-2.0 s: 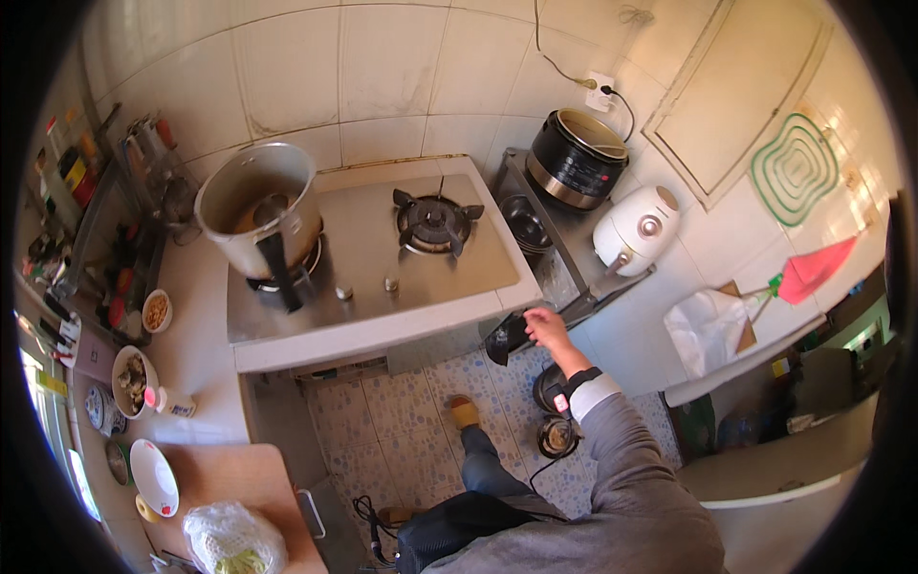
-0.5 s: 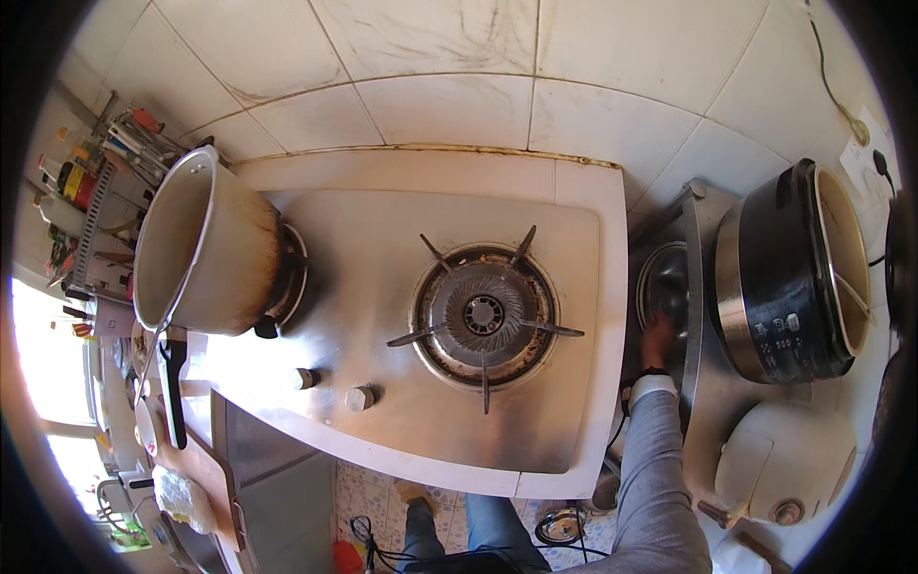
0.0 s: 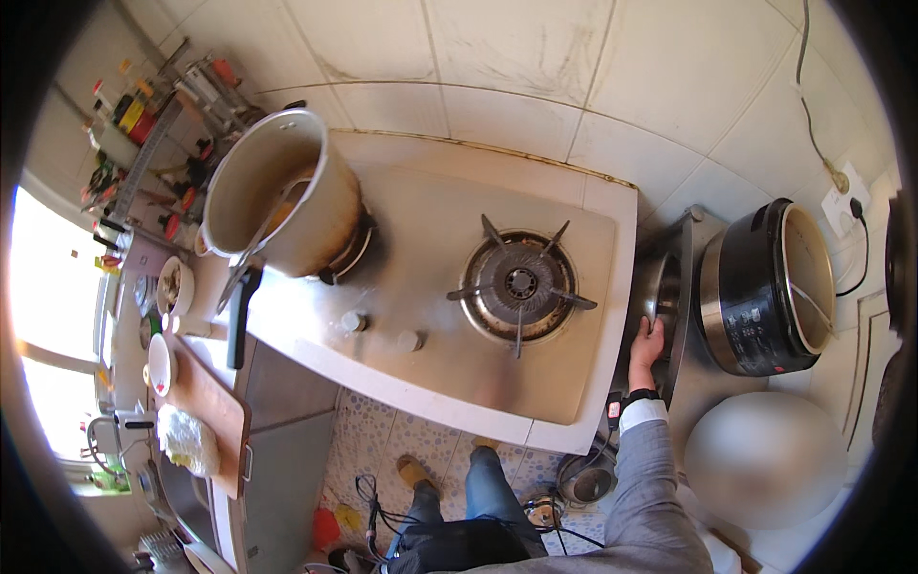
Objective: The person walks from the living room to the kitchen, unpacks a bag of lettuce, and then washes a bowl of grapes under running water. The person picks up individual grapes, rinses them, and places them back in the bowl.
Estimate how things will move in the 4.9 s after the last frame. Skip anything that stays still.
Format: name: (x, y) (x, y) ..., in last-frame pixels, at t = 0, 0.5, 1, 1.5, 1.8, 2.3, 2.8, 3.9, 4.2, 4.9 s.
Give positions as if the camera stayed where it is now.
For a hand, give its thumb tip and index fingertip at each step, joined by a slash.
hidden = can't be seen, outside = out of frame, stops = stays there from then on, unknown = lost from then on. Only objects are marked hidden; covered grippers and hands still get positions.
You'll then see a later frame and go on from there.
stainless steel bowl: (660, 290) (570, 366) (372, 474) (222, 433) (224, 364) (232, 301) (209, 306) hidden hidden (212, 310)
left hand: (305, 539)/(318, 537) (324, 562)/(333, 561) (327, 565)/(333, 559) outside outside outside outside/(340, 573) outside outside outside/(242, 571)
right hand: (644, 316)/(647, 320) (680, 346)/(682, 337) (424, 508)/(450, 484) (286, 462)/(279, 458) (274, 390)/(268, 389) (274, 328)/(268, 327) (239, 336)/(222, 317) (184, 301)/(188, 285) (162, 370)/(154, 349) (174, 471)/(169, 459)

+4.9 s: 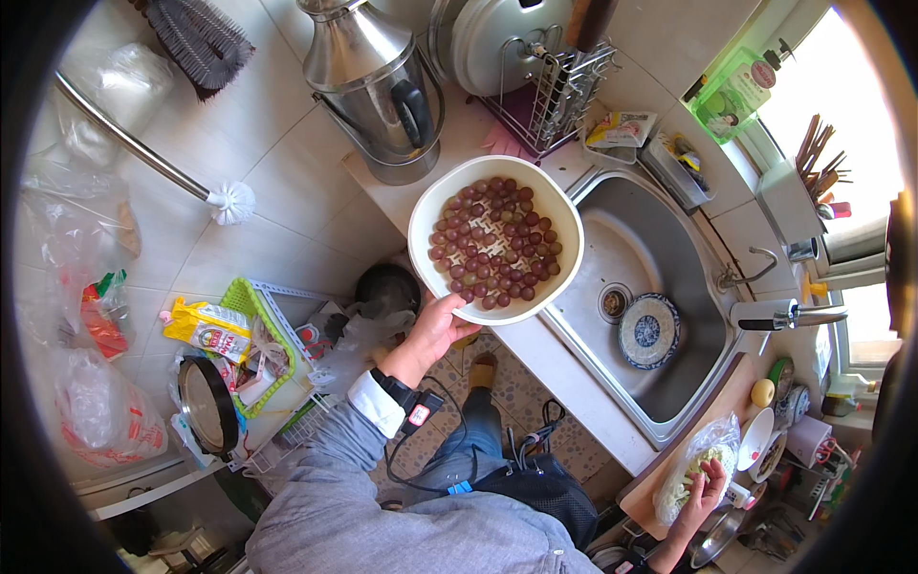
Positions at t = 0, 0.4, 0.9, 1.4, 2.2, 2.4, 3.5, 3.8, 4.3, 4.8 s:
white colander bowl of grapes: (496, 240) (495, 240) (496, 240) (497, 241) (502, 243) (527, 246) (685, 342) (689, 341) (695, 352) (684, 344)
left hand: (464, 300)/(469, 283) (464, 299)/(468, 284) (465, 301)/(469, 285) (465, 302)/(470, 286) (467, 305)/(467, 279) (477, 312)/(479, 281) (626, 363)/(630, 342) (634, 356)/(638, 335) (640, 361)/(644, 348) (634, 356)/(638, 328)
right hand: (702, 474)/(714, 459) (691, 468)/(701, 454) (678, 463)/(685, 450) (670, 461)/(677, 448) (663, 463)/(671, 450) (660, 462)/(670, 447) (755, 344)/(747, 338) (760, 345)/(750, 339) (782, 352)/(773, 345) (782, 379)/(777, 363)

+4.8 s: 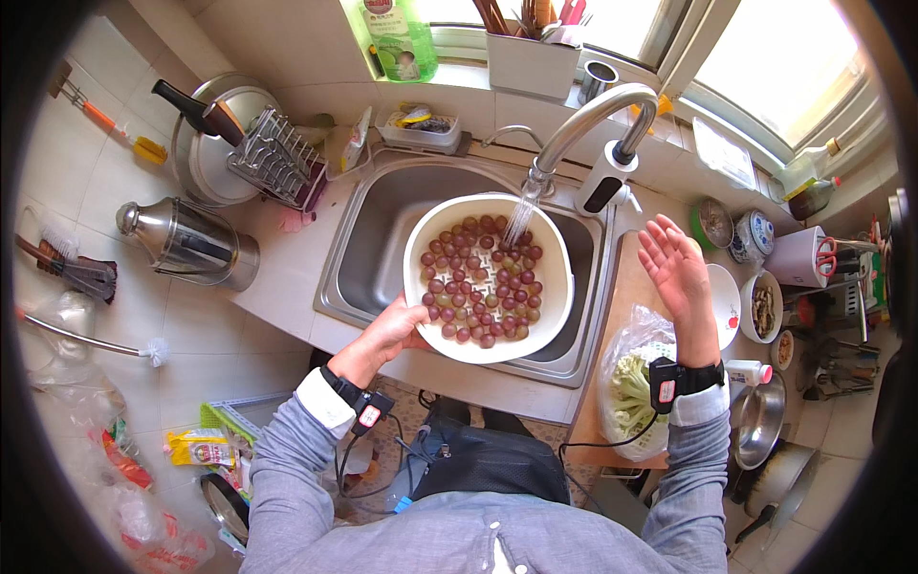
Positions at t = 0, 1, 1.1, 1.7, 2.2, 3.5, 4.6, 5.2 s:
white colander bowl of grapes: (488, 277) (526, 273) (526, 277) (515, 271) (510, 257) (484, 253) (511, 265) (511, 267)
left hand: (434, 317)/(443, 289) (466, 311)/(477, 280) (466, 315)/(476, 283) (455, 310)/(456, 272) (453, 301)/(451, 268) (435, 302)/(426, 267) (454, 311)/(448, 277) (453, 312)/(446, 276)
right hand: (672, 230)/(659, 217) (536, 298)/(550, 253) (531, 291)/(552, 241) (495, 300)/(496, 256) (477, 282)/(490, 231) (530, 217)/(527, 212) (462, 305)/(455, 264) (475, 311)/(462, 266)

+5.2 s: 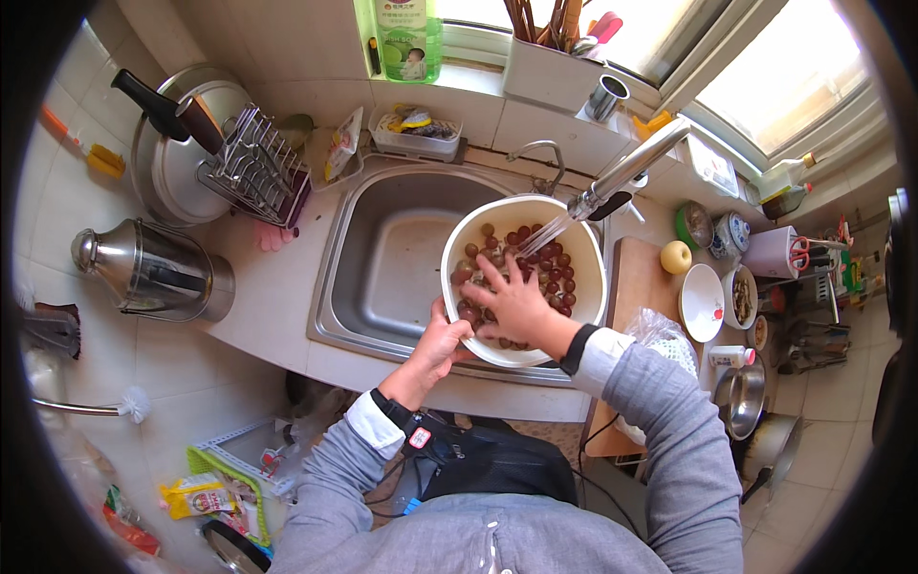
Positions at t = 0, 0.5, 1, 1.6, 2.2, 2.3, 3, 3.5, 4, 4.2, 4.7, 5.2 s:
white colander bowl of grapes: (524, 280) (516, 276) (501, 271) (479, 254) (489, 268) (486, 269) (497, 274) (502, 281) (509, 272) (511, 274) (502, 278) (483, 275)
white bowl with red flowers: (701, 303) (701, 303) (701, 303) (701, 303) (689, 303) (688, 303) (625, 279) (522, 243) (578, 270) (577, 275) (631, 299) (645, 274)
left hand: (471, 331)/(453, 292) (463, 328)/(449, 291) (449, 327)/(438, 290) (430, 310)/(421, 275) (436, 324)/(429, 285) (435, 326)/(427, 288) (447, 328)/(442, 289) (455, 323)/(443, 290) (459, 319)/(446, 285) (460, 318)/(447, 285) (448, 320)/(440, 288) (429, 326)/(426, 291)
right hand: (486, 326)/(470, 280) (491, 310)/(478, 265) (492, 295)/(483, 261) (537, 291)/(540, 285) (695, 337)/(690, 338) (692, 333)/(687, 331) (663, 305)/(652, 301) (570, 266)/(561, 261) (617, 256)/(625, 251) (606, 256)/(614, 254) (681, 303)/(672, 301) (673, 296)/(667, 293)

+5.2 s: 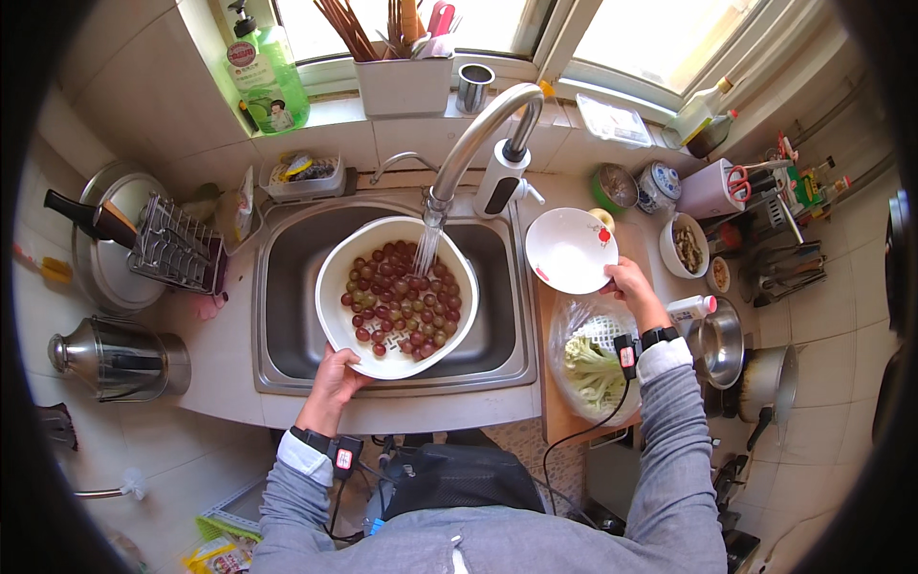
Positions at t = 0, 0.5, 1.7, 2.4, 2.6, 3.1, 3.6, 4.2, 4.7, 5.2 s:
white colander bowl of grapes: (397, 297) (381, 294) (379, 293) (384, 294) (391, 292) (438, 307) (443, 312) (439, 312) stops
blue and white patterned plate: (454, 288) (454, 288) (452, 298) (402, 309) (388, 312) (352, 319) stops
left hand: (356, 359)/(350, 325) (341, 357)/(332, 324) (335, 357)/(332, 324) (339, 357)/(331, 327) (346, 350)/(340, 321) (391, 339)/(391, 315) (398, 342)/(397, 320) (385, 345)/(382, 323) (344, 364)/(349, 345) (358, 384)/(363, 363)
right hand: (606, 266)/(600, 265) (592, 267)/(586, 268) (458, 300)/(478, 285) (441, 323)/(440, 321) (465, 301)/(463, 301) (504, 326)/(500, 318) (503, 343)/(496, 337) (471, 321)/(466, 315) (464, 317)/(454, 309) (421, 310)/(417, 297)

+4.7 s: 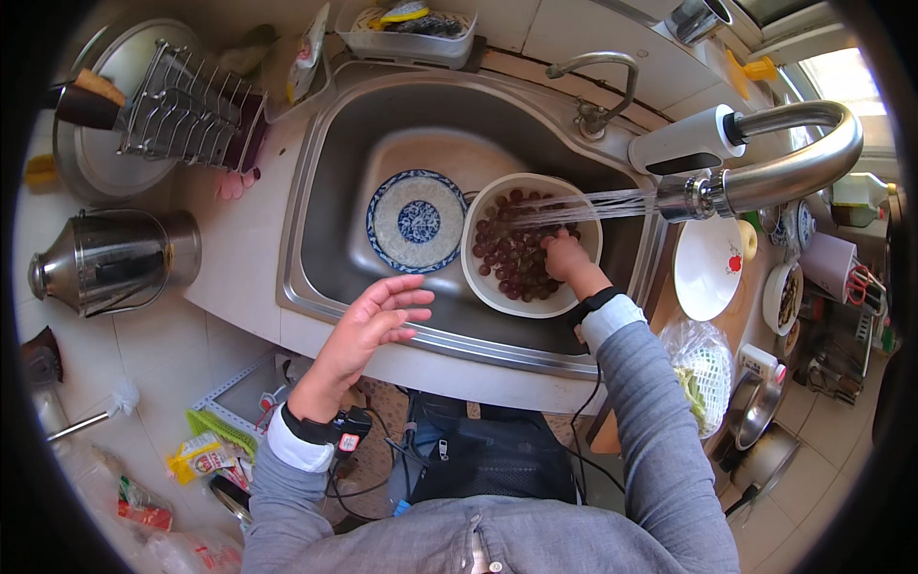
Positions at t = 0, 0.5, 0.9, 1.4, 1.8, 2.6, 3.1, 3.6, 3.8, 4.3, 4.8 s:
brownish red grape: hidden (526, 239) (532, 236) (540, 216) (535, 220) (544, 210) (463, 315) (419, 330) (406, 338) (429, 327) hidden
dark red grape: hidden hidden hidden hidden hidden hidden hidden hidden hidden (507, 263) (484, 310)
left hand: (407, 311)/(419, 279) (420, 343)/(432, 310) (435, 350)/(446, 319) unknown
right hand: (551, 258)/(542, 244) (520, 251)/(519, 231) (524, 244)/(523, 224) (535, 223)/(535, 203) (535, 222)/(535, 208) (552, 205)/(542, 198) (468, 319)/(471, 299) (541, 239)/(540, 221) (535, 237)/(533, 220) (516, 259)/(509, 255) (498, 294)/(480, 296)

